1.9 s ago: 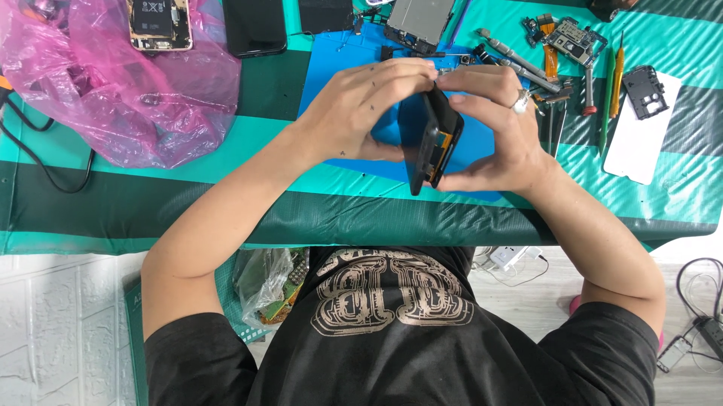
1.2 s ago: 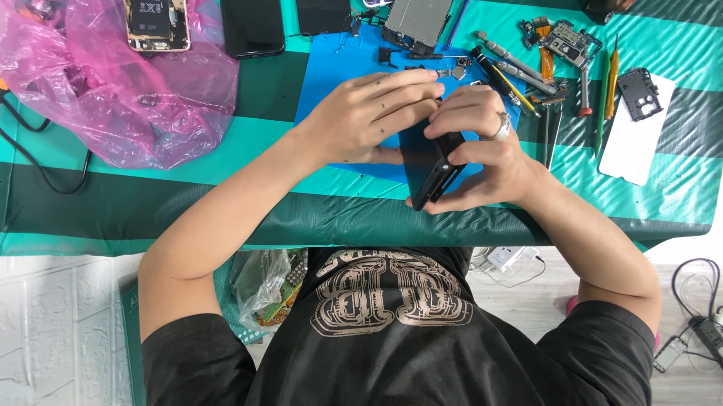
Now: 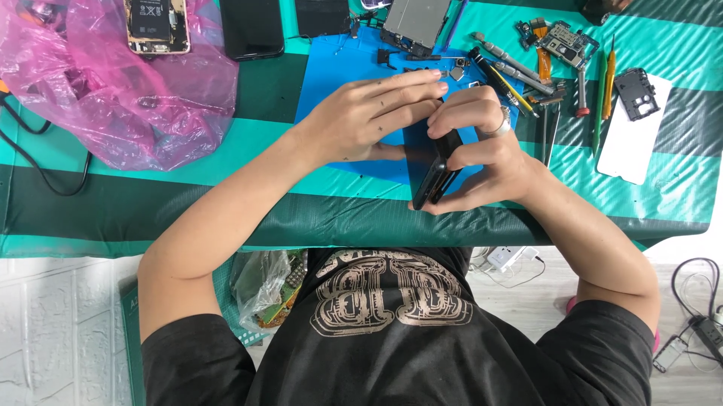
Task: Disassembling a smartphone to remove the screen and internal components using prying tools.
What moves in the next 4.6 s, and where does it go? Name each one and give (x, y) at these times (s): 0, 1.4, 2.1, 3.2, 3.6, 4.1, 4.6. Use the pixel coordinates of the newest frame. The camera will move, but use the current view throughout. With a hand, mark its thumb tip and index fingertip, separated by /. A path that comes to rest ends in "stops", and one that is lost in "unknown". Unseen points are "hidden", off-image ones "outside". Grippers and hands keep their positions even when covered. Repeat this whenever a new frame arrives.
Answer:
black smartphone: (433, 147) (434, 141) (436, 141) (435, 141) (433, 116) (431, 112) (422, 95)
left hand: (422, 154)/(441, 106) (428, 188)/(444, 142) (427, 188)/(443, 144) (426, 190)/(440, 153) (417, 157)/(436, 150) (413, 157)/(438, 150) (424, 179)/(436, 171)
right hand: (418, 214)/(449, 174) (423, 213)/(453, 160) (420, 212)/(455, 156) (426, 215)/(458, 162) (425, 192)/(453, 142) (427, 188)/(440, 135) (431, 177)/(456, 145)

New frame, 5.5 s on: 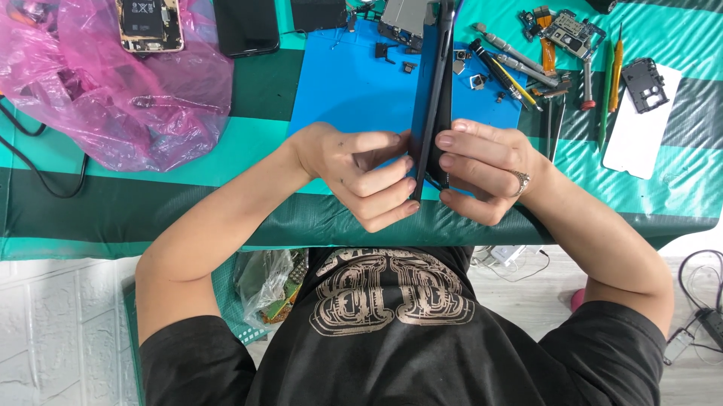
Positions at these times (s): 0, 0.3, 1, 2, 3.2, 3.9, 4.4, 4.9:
black smartphone: (435, 96) (435, 90) (418, 99) (386, 55) (368, 54) (353, 73) (358, 96) (365, 105)
thin yellow-handled blade tool: (512, 80) (512, 80) (512, 80) (512, 80) (554, 11) (451, 136) (440, 170) (440, 173)
left hand: (414, 162)/(418, 206) (424, 176)/(425, 188) (422, 124)/(436, 122) (385, 78)/outside (370, 49)/(377, 10) (399, 87)/(371, 27) (421, 110)/(376, 69) (419, 110)/(386, 78)
right hand: (440, 183)/(443, 198) (432, 173)/(442, 181) (402, 181)/(431, 119) (537, 53)/(540, 56) (578, 35)/(541, 45) (453, 148)/(459, 152) (435, 180)/(438, 196) (428, 172)/(429, 181)

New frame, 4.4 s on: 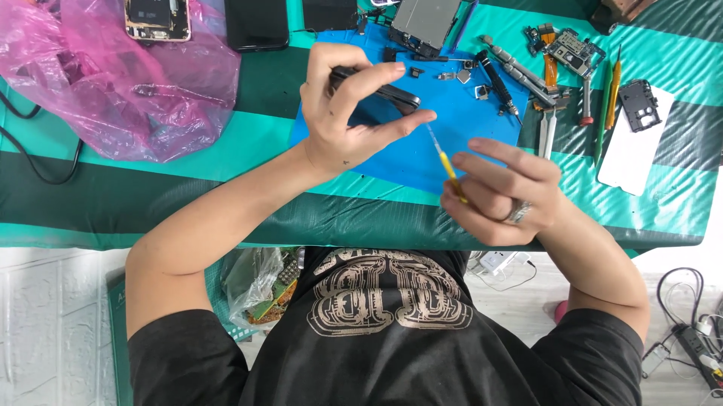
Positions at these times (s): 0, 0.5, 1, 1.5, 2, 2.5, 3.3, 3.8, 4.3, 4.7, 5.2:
black smartphone: (375, 97) (381, 107) (395, 123) (407, 137) (412, 136) (416, 136) (434, 126) (433, 124) (426, 128) (380, 83) (382, 87)
thin yellow-handled blade tool: (452, 175) (453, 178) (478, 193) (485, 200) (489, 200) (494, 196) (503, 200) (495, 203) (525, 199) (577, 76) (583, 63)
left hand: (435, 115)/(396, 72) (433, 115)/(406, 82) (435, 133)/(428, 110) (433, 140)/(444, 125) (437, 139)/(449, 122) (441, 142)/(454, 122) (426, 131)/(466, 117) (413, 124)/(465, 116) (433, 127)/(459, 112) (424, 82)/(395, 60) (424, 83)/(399, 62)
right hand: (447, 184)/(450, 200) (441, 176)/(441, 185) (442, 181)/(446, 163) (444, 157)/(448, 169) (444, 150)/(455, 166) (453, 144)/(461, 153) (462, 138)/(468, 150) (457, 137)/(458, 152) (461, 144)/(469, 158) (499, 77)/(526, 61) (498, 77)/(529, 33)

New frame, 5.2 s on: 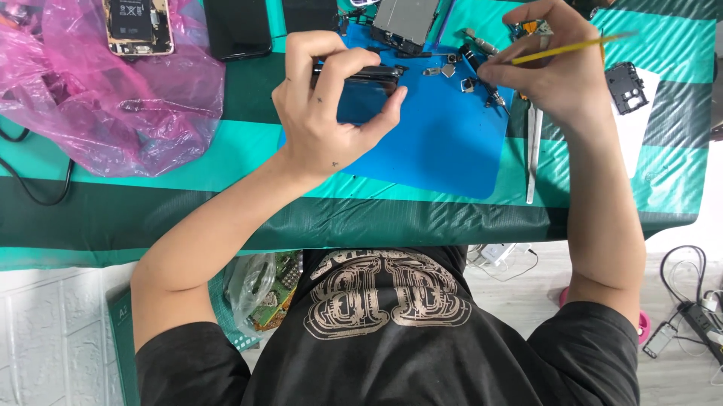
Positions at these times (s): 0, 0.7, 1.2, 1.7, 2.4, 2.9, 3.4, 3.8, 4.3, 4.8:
black smartphone: (359, 88) (336, 69) (347, 91) (354, 94) (356, 94) (352, 85) (353, 74) (351, 79) (360, 86) (371, 99)
thin yellow-handled blade tool: (556, 51) (504, 33) stops
green plastic spudger: hidden (588, 109) (585, 105) (607, 9) (517, 97) (474, 103) (456, 122) (450, 128) (461, 141) (464, 142)
left hand: (401, 81)/(374, 62) (371, 69)/(351, 37) (386, 91)/(363, 59) (394, 94)/(375, 61) (369, 75)/(339, 44) (351, 61)/(326, 33) (361, 54)/(314, 35) (368, 59)/(312, 49) (374, 69)/(324, 64) (381, 89)/(350, 96)
right hand: (478, 70)/(505, 24) (567, 26)/(604, 54) (589, 88)/(608, 90) (598, 11)/(612, 41) (529, 88)/(537, 82) (454, 106)/(435, 98) (429, 121)/(426, 104) (421, 123)/(420, 105) (422, 121)/(409, 93) (423, 111)/(411, 91)

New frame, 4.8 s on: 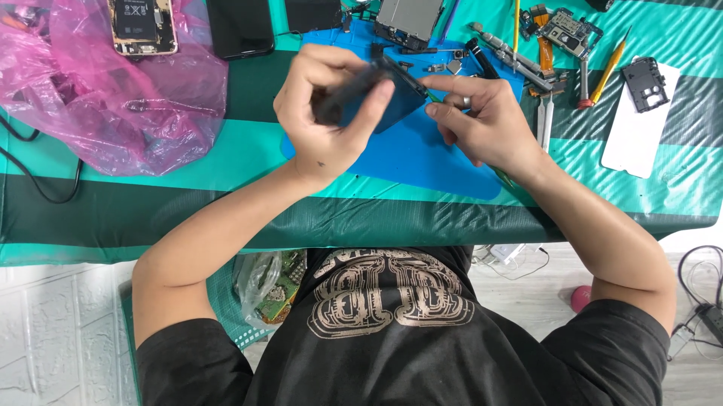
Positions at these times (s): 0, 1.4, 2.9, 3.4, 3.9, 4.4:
black smartphone: (373, 95) (374, 131) (354, 73) (356, 72) (391, 60) (453, 98)
green plastic spudger: (471, 139) (472, 151) (443, 138) (442, 132) (488, 104) (549, 110)
left hand: (383, 84)/(352, 92) (347, 129)/(412, 134) (297, 41)/(358, 40) (306, 45)/(332, 23) (359, 56)/outside (421, 133)/(433, 64)
right hand: (429, 107)/(417, 85) (424, 137)/(404, 117) (412, 138)/(403, 122) (413, 129)/(405, 110) (480, 79)/(451, 73) (507, 107)/(506, 61)

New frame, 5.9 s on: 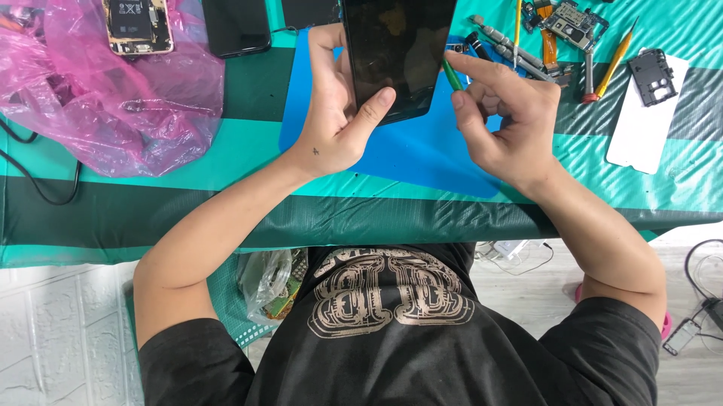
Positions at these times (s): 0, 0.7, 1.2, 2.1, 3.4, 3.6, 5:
black smartphone: (395, 47) (379, 69) (367, 90) (362, 113) (388, 136) (381, 142) (387, 133)
green plastic spudger: (470, 106) (459, 122) (445, 124) (436, 128) (461, 125) (460, 132) (477, 122)
left hand: (393, 92)/(366, 41) (386, 102)/(375, 106) (345, 136)/(414, 76) (357, 166)/(405, 90) (376, 184)/(423, 116) (370, 184)/(421, 123) (338, 152)/(425, 113)
right hand: (459, 89)/(452, 60) (437, 98)/(423, 63) (425, 109)/(412, 74) (419, 116)/(408, 98) (423, 123)/(431, 109) (421, 131)/(429, 118) (411, 148)/(432, 122)

